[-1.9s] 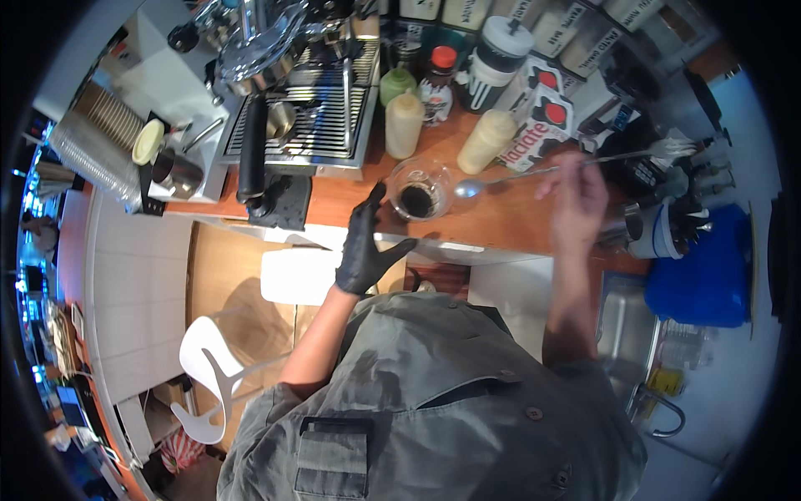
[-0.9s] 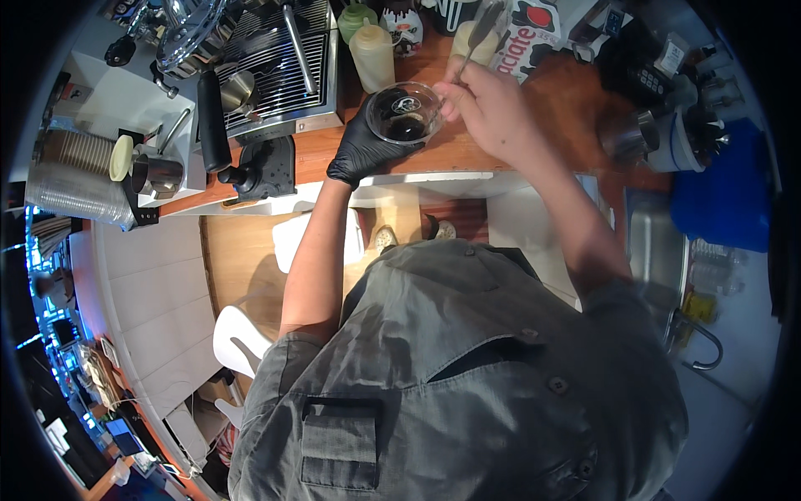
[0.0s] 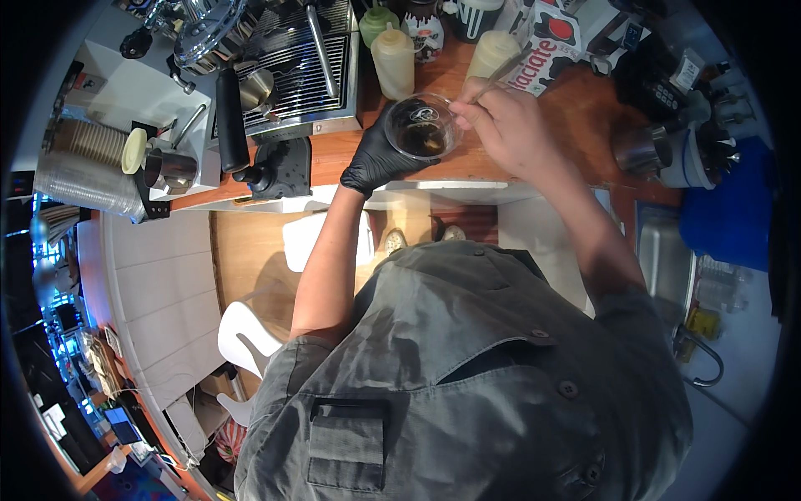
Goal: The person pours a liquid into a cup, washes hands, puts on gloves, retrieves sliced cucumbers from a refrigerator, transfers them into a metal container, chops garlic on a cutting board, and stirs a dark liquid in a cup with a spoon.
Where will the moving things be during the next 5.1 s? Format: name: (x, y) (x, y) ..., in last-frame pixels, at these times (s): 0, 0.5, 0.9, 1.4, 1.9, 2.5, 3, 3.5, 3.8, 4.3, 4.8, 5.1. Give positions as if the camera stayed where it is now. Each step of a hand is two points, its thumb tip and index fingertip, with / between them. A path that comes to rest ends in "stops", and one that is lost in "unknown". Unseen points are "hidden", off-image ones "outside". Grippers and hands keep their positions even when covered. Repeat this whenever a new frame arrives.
clear plastic cup: (423, 129) (421, 130) (420, 135) (418, 136) (409, 136) (405, 139) (401, 141) (408, 145) (407, 145) (409, 144) (414, 151) (415, 152)
long metal bar spoon with fork end: (473, 100) (451, 112) (452, 108) (443, 107) (418, 105) (424, 113) (418, 97) (421, 83) (404, 86) (460, 123) (454, 127) (467, 130)
left hand: (438, 161)/(418, 104) (441, 162)/(419, 105) (437, 163)/(417, 106) (437, 166)/(414, 107) (434, 168)/(410, 108) (430, 169)/(404, 110) (424, 176)/(409, 114) (422, 176)/(403, 116) (425, 175)/(404, 114) stops
right hand: (453, 110)/(463, 115) (444, 116)/(451, 120) (429, 115)/(445, 117) (425, 110)/(438, 112) (405, 123)/(421, 115) (410, 125)/(423, 122) (403, 116)/(418, 116) (406, 64)/(417, 77) (392, 85)/(401, 92) (436, 138)/(448, 137) (436, 148)/(442, 138) (444, 152)/(455, 147)

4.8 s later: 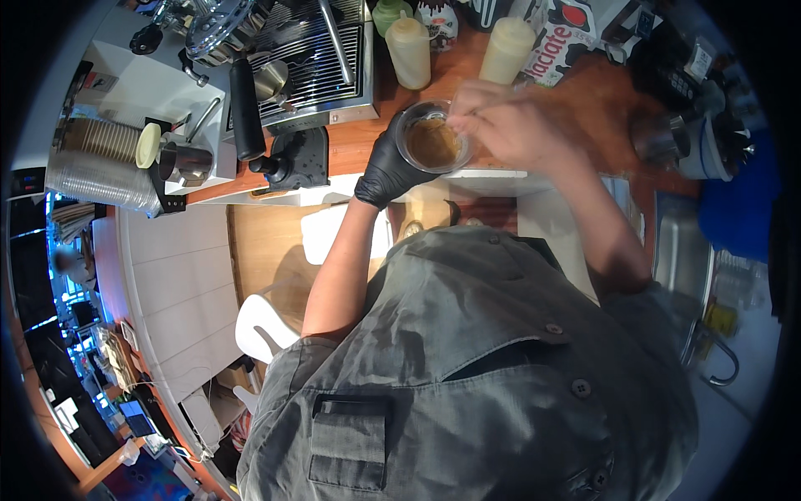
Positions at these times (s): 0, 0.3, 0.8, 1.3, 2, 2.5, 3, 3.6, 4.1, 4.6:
long metal bar spoon with fork end: (473, 113) (486, 115) (481, 127) (457, 110) (461, 109) (402, 75) (458, 100) (479, 120) (500, 166) (499, 127)
left hand: (451, 169)/(425, 108) (449, 166)/(423, 107) (445, 166)/(417, 110) (444, 164)/(410, 107) (445, 160)/(414, 106) (434, 164)/(413, 103) (439, 166)/(413, 104) (440, 173)/(415, 110) (446, 172)/(419, 101) (451, 180)/(421, 106)
right hand: (455, 134)/(461, 124) (463, 137)/(475, 133) (449, 144)/(453, 135) (437, 127)/(442, 123) (442, 119)/(452, 115) (392, 85)/(407, 86) (438, 115)/(445, 108) (464, 134)/(464, 120) (485, 169)/(486, 157) (479, 143)/(483, 136)

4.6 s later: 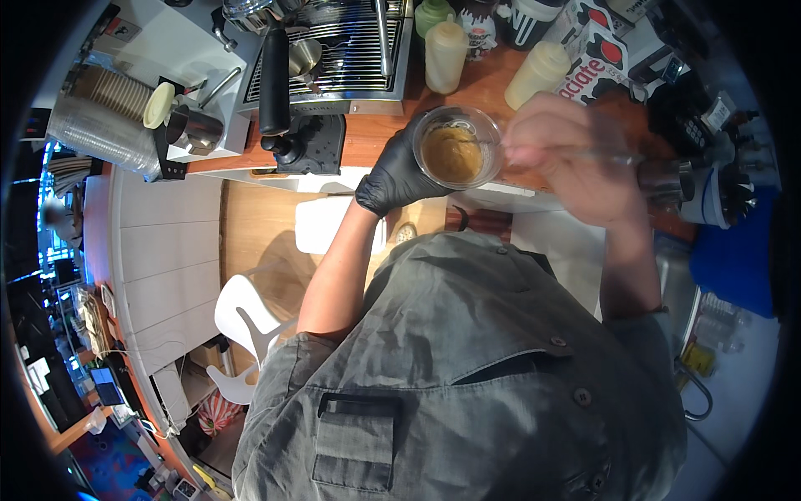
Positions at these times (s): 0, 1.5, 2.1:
clear plastic cup: (457, 149) (459, 138) (467, 136)
long metal bar spoon with fork end: (538, 149) (510, 118) (546, 104)
left hand: (467, 189)/(449, 111) (469, 178)/(446, 108) (365, 189)/(374, 175)
right hand: (517, 160)/(521, 155) (502, 119)/(505, 112) (562, 84)/(557, 81)

